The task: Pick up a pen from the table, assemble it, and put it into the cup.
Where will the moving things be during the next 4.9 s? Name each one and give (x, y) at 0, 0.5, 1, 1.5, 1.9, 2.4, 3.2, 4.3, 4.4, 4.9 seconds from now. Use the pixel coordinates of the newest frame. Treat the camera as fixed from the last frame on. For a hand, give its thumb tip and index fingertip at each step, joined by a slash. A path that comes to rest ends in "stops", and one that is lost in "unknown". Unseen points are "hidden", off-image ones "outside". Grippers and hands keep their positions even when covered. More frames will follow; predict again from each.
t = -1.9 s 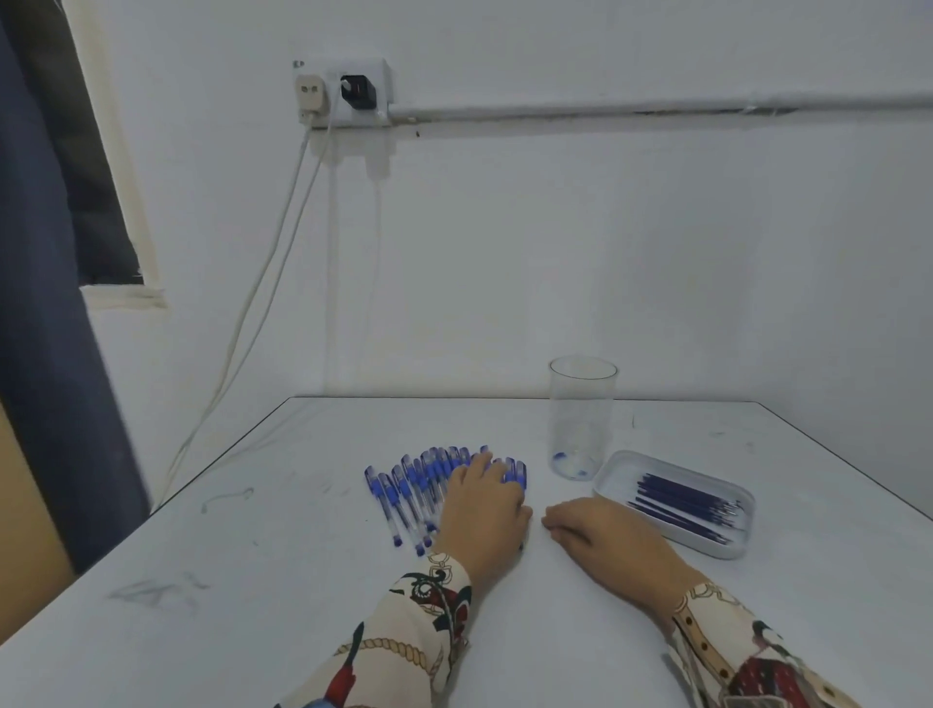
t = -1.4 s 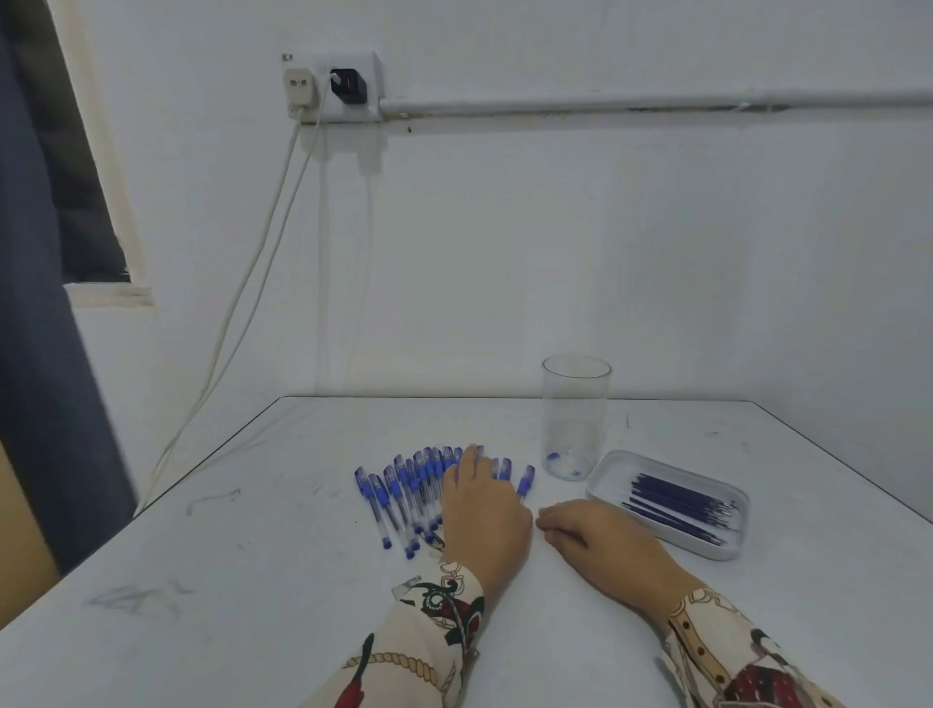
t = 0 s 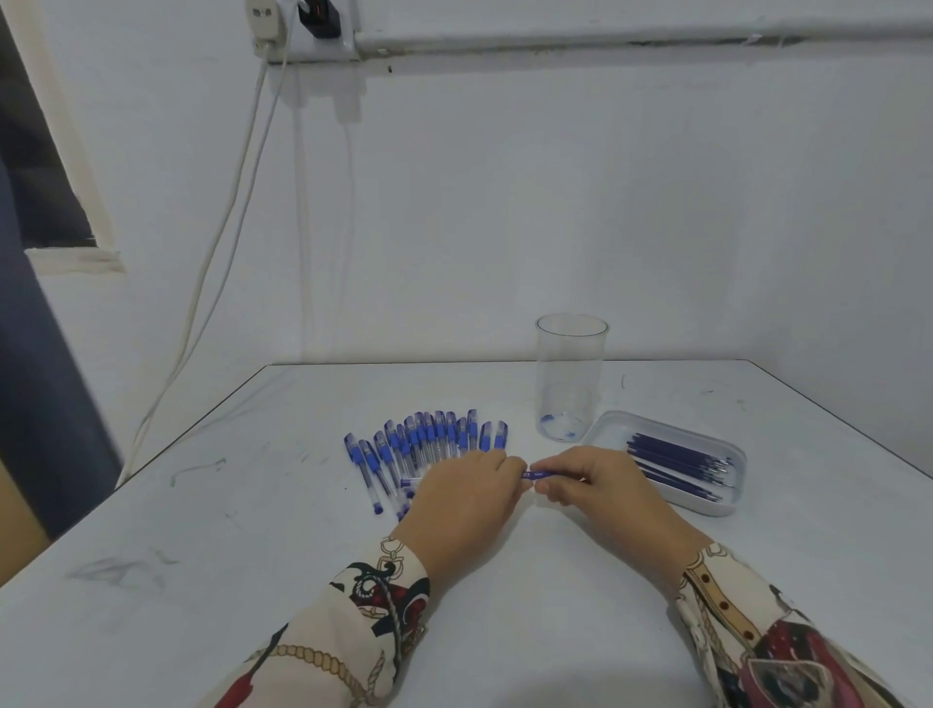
clear pen with blue grip: (513, 476) (522, 478) (523, 481) (524, 484) (512, 481) (487, 457) (507, 472) stops
small silver pen tip cone: hidden hidden hidden hidden hidden (504, 456) hidden hidden hidden (538, 471)
left hand: (525, 474)/(514, 472) (532, 478)/(517, 484) (521, 483)/(523, 476) (531, 481)/(511, 489) (539, 485)/(508, 487) (485, 455)/(498, 439) (513, 471)/(515, 462) (515, 472)/(518, 464) (513, 470)/(517, 462) (513, 466)/(516, 456)
right hand: (538, 485)/(525, 469) (540, 485)/(528, 478) (543, 491)/(527, 484) (540, 494)/(526, 489) (542, 489)/(528, 485) (553, 467)/(549, 464) (533, 471)/(527, 478) (531, 480)/(530, 465) (532, 470)/(530, 462) (540, 481)/(541, 456)

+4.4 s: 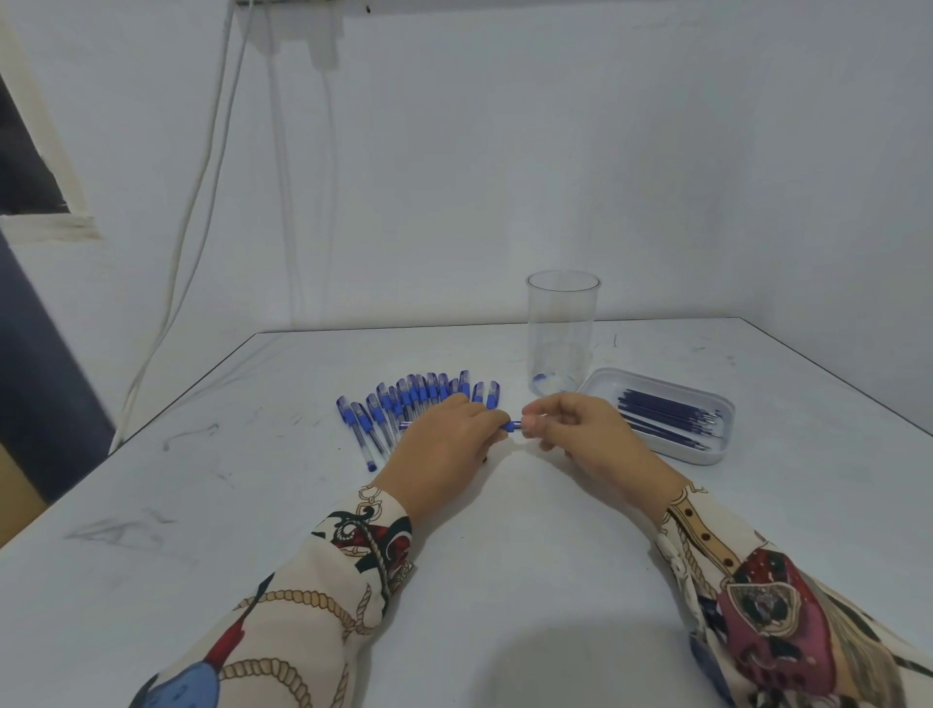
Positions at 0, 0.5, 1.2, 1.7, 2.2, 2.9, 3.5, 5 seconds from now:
clear pen with blue grip: (501, 426) (501, 425) (486, 420) (489, 422) (497, 426) (476, 419) (464, 413) (490, 426)
dark blue ink refill: hidden hidden (504, 419) (509, 422) (519, 424) (539, 417) (573, 417) (571, 436)
left hand: (504, 424)/(508, 417) (504, 421)/(507, 412) (483, 416)/(490, 407) (485, 418)/(493, 407) (499, 421)/(505, 412) (467, 417)/(478, 412) (455, 408)/(464, 398) (490, 421)/(497, 411)
right hand: (523, 424)/(521, 416) (531, 434)/(532, 410) (542, 429)/(526, 421) (542, 431)/(529, 410) (522, 427)/(518, 414) (574, 413)/(567, 418) (616, 419)/(605, 430) (650, 421)/(648, 432)

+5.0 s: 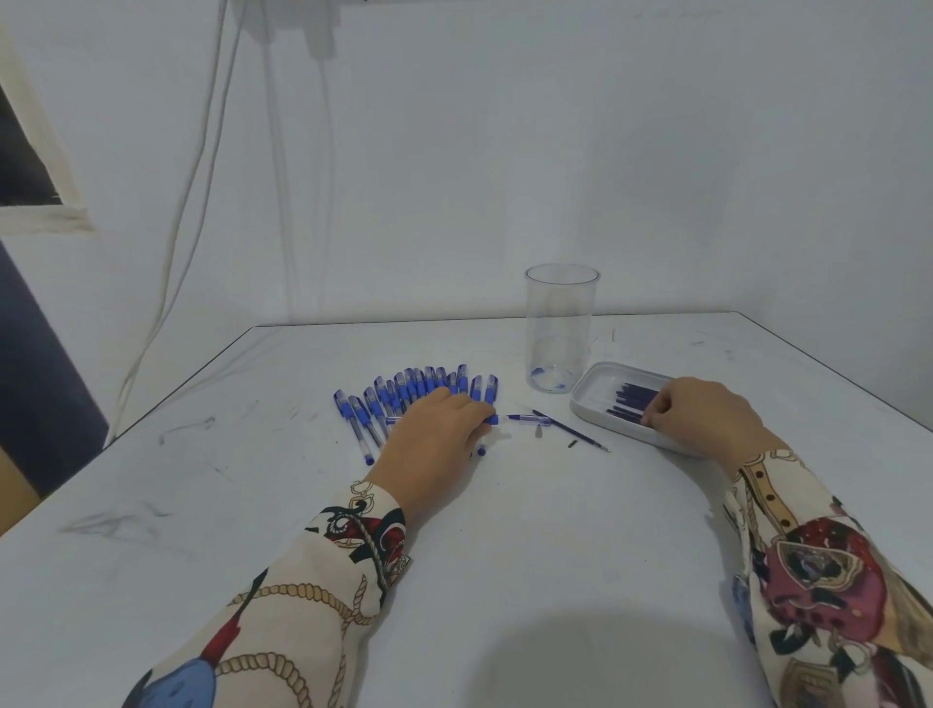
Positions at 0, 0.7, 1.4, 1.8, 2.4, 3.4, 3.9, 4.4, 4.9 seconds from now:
dark blue ink refill: hidden (556, 402) (561, 405) (561, 404) (565, 401) (552, 404) (530, 411) (521, 414) (511, 412)
right hand: (648, 415)/(646, 425) (569, 387)/(562, 397) (576, 389)/(568, 399) (578, 388)/(569, 399) (581, 386)/(572, 397) (568, 391)/(561, 400) (540, 409)/(535, 369) (534, 408)/(523, 382) (540, 410)/(531, 415)

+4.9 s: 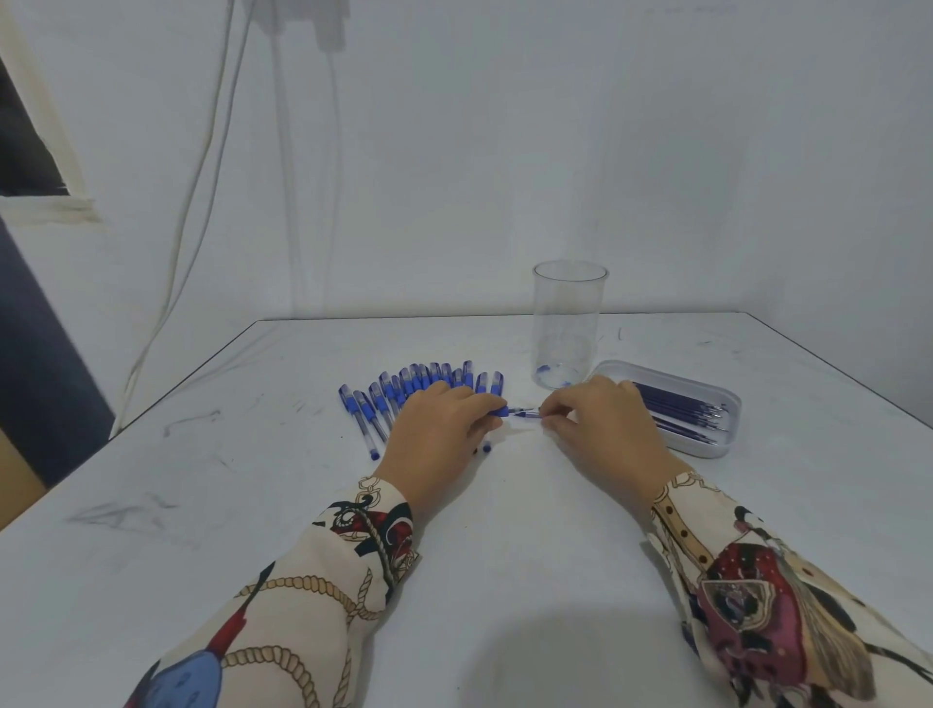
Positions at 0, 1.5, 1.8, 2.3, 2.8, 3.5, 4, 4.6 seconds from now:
right hand: (547, 407)/(538, 413) (531, 397)/(525, 398) (531, 391)/(526, 408) (532, 392)/(526, 416) (543, 379)/(532, 414) (552, 390)/(547, 394) (547, 394)/(539, 395) (540, 396)/(528, 389)

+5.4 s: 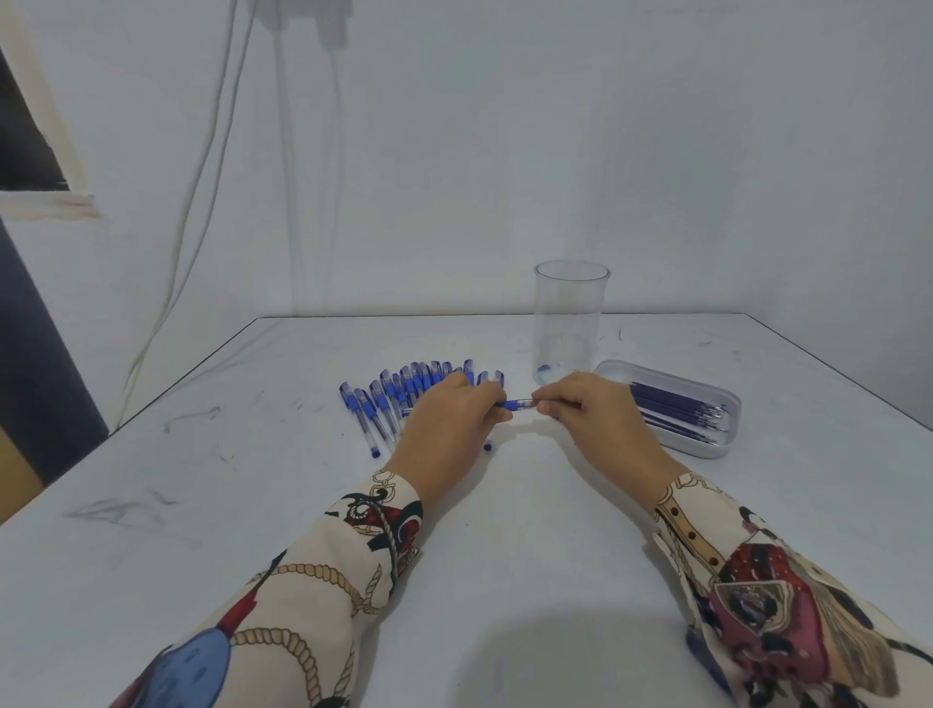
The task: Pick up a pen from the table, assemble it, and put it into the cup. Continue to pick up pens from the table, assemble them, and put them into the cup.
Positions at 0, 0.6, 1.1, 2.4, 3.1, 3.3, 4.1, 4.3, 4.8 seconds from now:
clear pen with blue grip: (504, 404) (584, 289) (588, 263) (560, 323) stops
clear pen cap with blue clip: (525, 403) (628, 271) (610, 227) (553, 286) stops
clear pen with blue grip: (499, 382) (499, 382) hidden hidden hidden (505, 376) (511, 406) (513, 409) (477, 401)
clear pen cap with blue clip: (499, 380) (499, 380) hidden hidden hidden (514, 372) (534, 412) (536, 412) (561, 397)
left hand: (504, 402)/(496, 403) (515, 359)/(485, 311) (573, 342)/(541, 307) (503, 385)/(482, 384) (494, 389)/(478, 389) (487, 378)/(480, 388) (523, 407)/(515, 410) (529, 412)/(520, 413) (500, 400)/(500, 391)
right hand: (542, 401)/(529, 393) (652, 268)/(653, 256) (625, 213)/(614, 200) (563, 378)/(554, 383) (565, 384)/(558, 399) (564, 385)/(551, 387) (525, 420)/(515, 419) (528, 421)/(516, 418) (563, 400)/(557, 387)

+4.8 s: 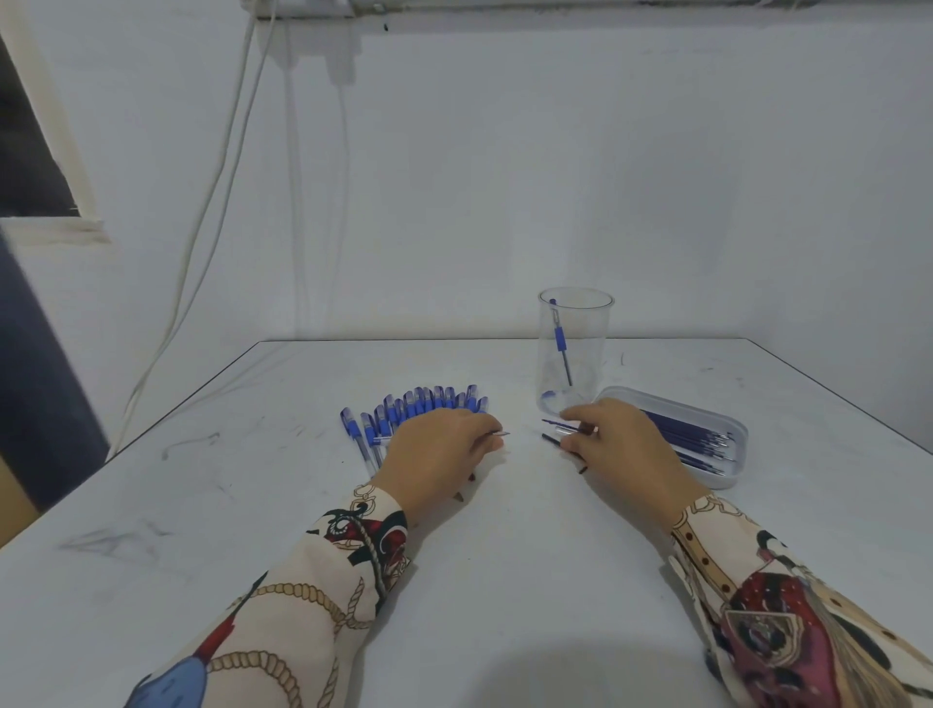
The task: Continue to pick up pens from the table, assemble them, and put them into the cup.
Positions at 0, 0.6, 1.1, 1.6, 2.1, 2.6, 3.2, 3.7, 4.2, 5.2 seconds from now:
clear pen with blue grip: (481, 435) (487, 436) (503, 442) (509, 443) (512, 443) (513, 438) (511, 438) (496, 433) (487, 430) (483, 430)
clear pen cap with blue clip: (564, 425) (544, 447) hidden hidden hidden hidden (549, 453) stops
small silver pen tip cone: (500, 434) (506, 435) hidden hidden hidden (530, 443) (531, 441) (546, 430) (538, 462) (541, 461)
left hand: (503, 428)/(503, 418) (495, 427)/(509, 410) (507, 438)/(512, 426) (512, 437)/(516, 429) (514, 436)/(515, 435) (514, 432)/(516, 427) (513, 430)/(516, 425) (497, 423)/(501, 419) (487, 421)/(490, 416) (480, 422)/(486, 420)
right hand: (566, 428)/(560, 414) (541, 440)/(540, 433) (527, 431)/(518, 437) (528, 437)/(520, 438) (526, 433)/(526, 443) (527, 433)/(522, 438) (533, 423)/(523, 436) (554, 425)/(540, 424) (538, 453)/(528, 446) (567, 420)/(562, 424)

